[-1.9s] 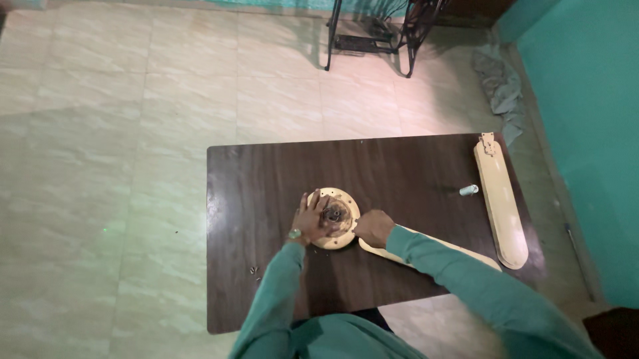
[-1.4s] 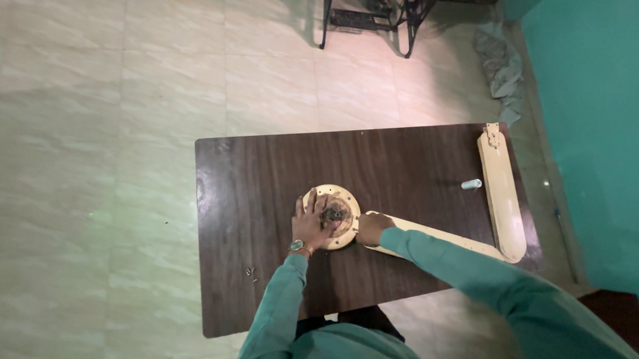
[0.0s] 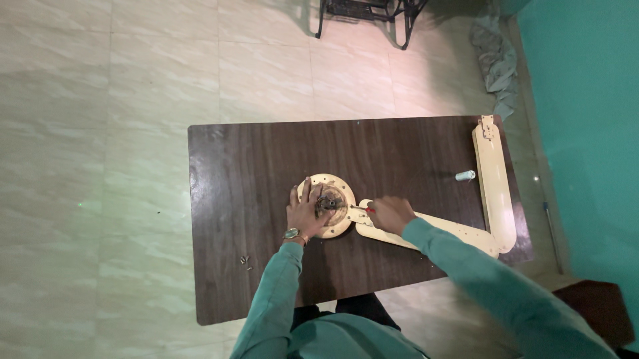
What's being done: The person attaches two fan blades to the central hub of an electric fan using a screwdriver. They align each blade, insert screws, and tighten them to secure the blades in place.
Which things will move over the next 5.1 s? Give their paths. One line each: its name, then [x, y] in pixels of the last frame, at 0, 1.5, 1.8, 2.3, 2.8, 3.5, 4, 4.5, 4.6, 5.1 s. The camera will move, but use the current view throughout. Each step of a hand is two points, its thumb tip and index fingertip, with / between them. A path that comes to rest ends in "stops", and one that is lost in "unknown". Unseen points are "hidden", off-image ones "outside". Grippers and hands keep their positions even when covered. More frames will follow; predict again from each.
red-handled screwdriver: [368, 209] [366, 206] [368, 202] [370, 201] hidden hidden [355, 198] hidden hidden hidden
round cream fan hub: [326, 205] [327, 204] [325, 204] [324, 203] [325, 202] [336, 195] stops
cream fan blade: [429, 230] [429, 230] [429, 230] [429, 230] [426, 229] [418, 230] stops
left hand: [332, 215]/[320, 184] [333, 213]/[320, 183] [332, 213]/[319, 182] [331, 212]/[318, 181] [335, 209]/[314, 178] [376, 173]/[345, 174] [355, 198]/[346, 189] [347, 193]/[332, 196] [348, 194]/[341, 189] [348, 192]/[331, 185]
right hand: [370, 212]/[374, 213] [371, 209]/[374, 211] [371, 206]/[374, 203] [377, 205]/[382, 205] [356, 185]/[359, 186] [343, 193]/[346, 190] [357, 234]/[361, 188] stops

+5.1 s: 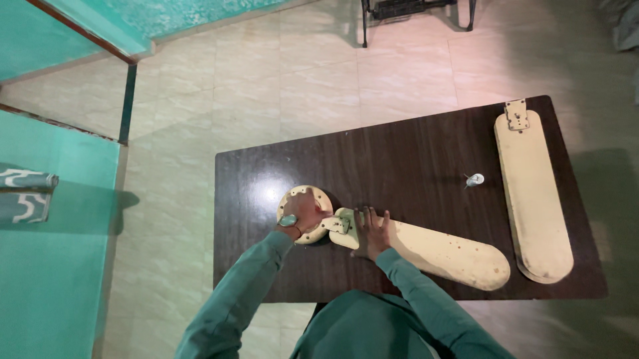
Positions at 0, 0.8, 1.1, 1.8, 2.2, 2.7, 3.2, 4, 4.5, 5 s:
red-handled screwdriver: hidden hidden hidden hidden hidden [314, 258] [355, 270] [395, 296] [540, 228] [542, 205]
left hand: [325, 210]/[312, 203] [320, 217]/[313, 218] [318, 218]/[314, 217] [318, 218]/[316, 218] [320, 218]/[319, 218] [313, 266]/[313, 262] [268, 263]/[264, 258] [271, 249]/[270, 243] unknown
right hand: [352, 256]/[358, 209] [357, 256]/[353, 213] [354, 258]/[352, 213] [356, 259]/[353, 213] [356, 257]/[353, 212] [338, 246]/[337, 233] [353, 253]/[349, 257] [405, 277]/[401, 281] [511, 223]/[567, 220] [506, 209]/[563, 197]

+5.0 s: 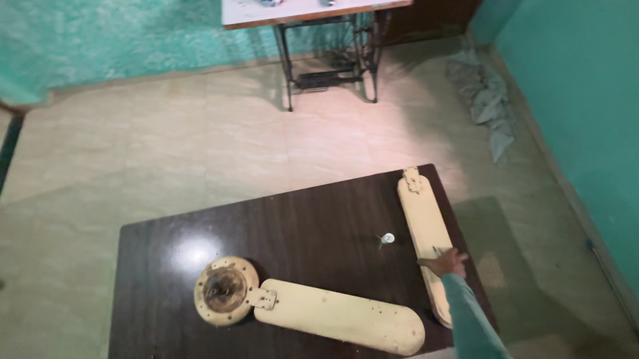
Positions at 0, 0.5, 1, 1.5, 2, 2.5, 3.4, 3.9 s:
red-handled screwdriver: [442, 255] [446, 278] [382, 311] [313, 347] outside outside [257, 329] [250, 314]
cream fan blade: [429, 242] [428, 190] [161, 309] outside outside outside outside outside
left hand: [234, 346]/[228, 343] [239, 333]/[241, 325] [161, 289]/[170, 286] outside outside [175, 328]/[168, 334] [174, 322]/[169, 328] [178, 319]/[170, 328]
right hand: [416, 262]/[456, 247] [411, 243]/[432, 233] [207, 340]/[211, 307] outside [220, 343]/[225, 336] [256, 321]/[258, 314] [218, 303]/[222, 297] [225, 304]/[224, 303]

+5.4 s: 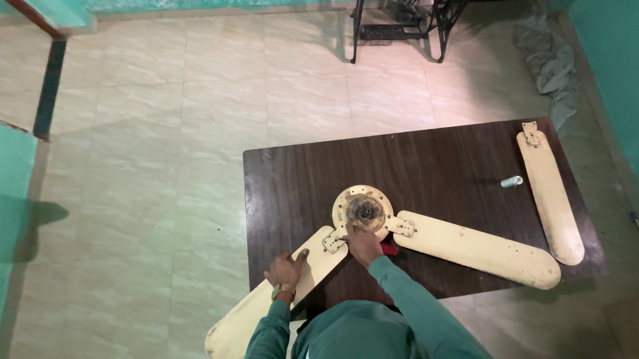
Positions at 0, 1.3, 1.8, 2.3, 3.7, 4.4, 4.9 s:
red-handled screwdriver: [381, 247] [383, 247] [383, 245] [386, 249] [386, 257] [385, 249] [372, 270]
right hand: [349, 238]/[351, 231] [352, 239]/[355, 235] [350, 239]/[354, 228] [349, 239]/[355, 238] [348, 240]/[357, 235] [352, 239]/[355, 236] [349, 239]/[354, 249]

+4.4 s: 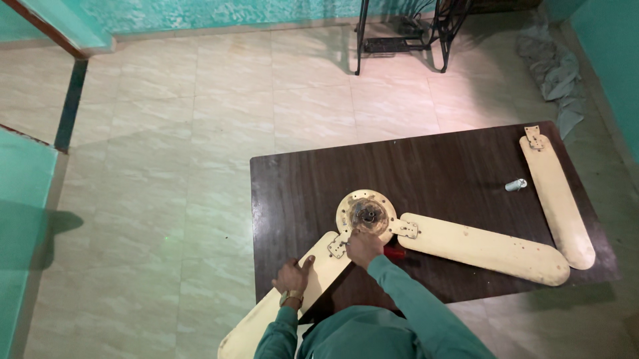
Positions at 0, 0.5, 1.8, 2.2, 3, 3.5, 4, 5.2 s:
red-handled screwdriver: [386, 252] [374, 273] [372, 248] [369, 246] [358, 238] [354, 234] [355, 230] [352, 239]
cream fan blade: [284, 300] [284, 301] [283, 306] [283, 307] [285, 303] [285, 301] [299, 287] [299, 287]
left hand: [313, 257]/[299, 264] [312, 259]/[298, 265] [311, 261]/[297, 268] [311, 261]/[299, 270] [311, 260]/[296, 266] [309, 259]/[292, 256] [361, 236]/[355, 222] [349, 237]/[342, 237]
right hand: [353, 242]/[357, 240] [351, 242]/[355, 252] [377, 253]/[378, 247] [372, 247]/[374, 243] [353, 244]/[350, 226] [340, 237]/[358, 236] [359, 217]/[354, 217] [375, 220]/[377, 203]

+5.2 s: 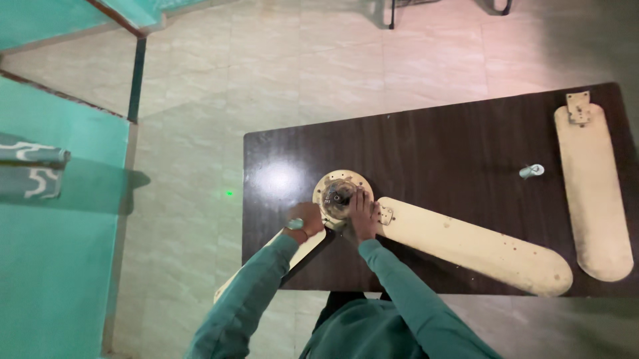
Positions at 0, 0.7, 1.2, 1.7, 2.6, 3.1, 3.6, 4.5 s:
red-handled screwdriver: [326, 223] [328, 222] [327, 224] [327, 225] [331, 228] [330, 232] [346, 272] hidden
cream fan blade: [273, 258] [273, 258] [273, 258] [273, 258] [273, 258] [273, 258] [273, 258] [276, 273]
cream fan blade: [472, 246] [472, 246] [472, 246] [472, 246] [472, 246] [472, 246] [472, 246] [458, 239]
left hand: [321, 222]/[316, 221] [320, 224]/[317, 222] [316, 227]/[312, 226] [316, 227]/[314, 227] [322, 234]/[321, 235] [319, 234]/[317, 235] [327, 275]/[328, 256] [308, 224]/[308, 228]
right hand: [355, 205]/[358, 188] [344, 217]/[352, 192] [344, 219]/[350, 196] [351, 208]/[353, 198] [348, 208]/[353, 192] [341, 219]/[357, 192] [357, 229]/[351, 238] [322, 214]/[348, 177]

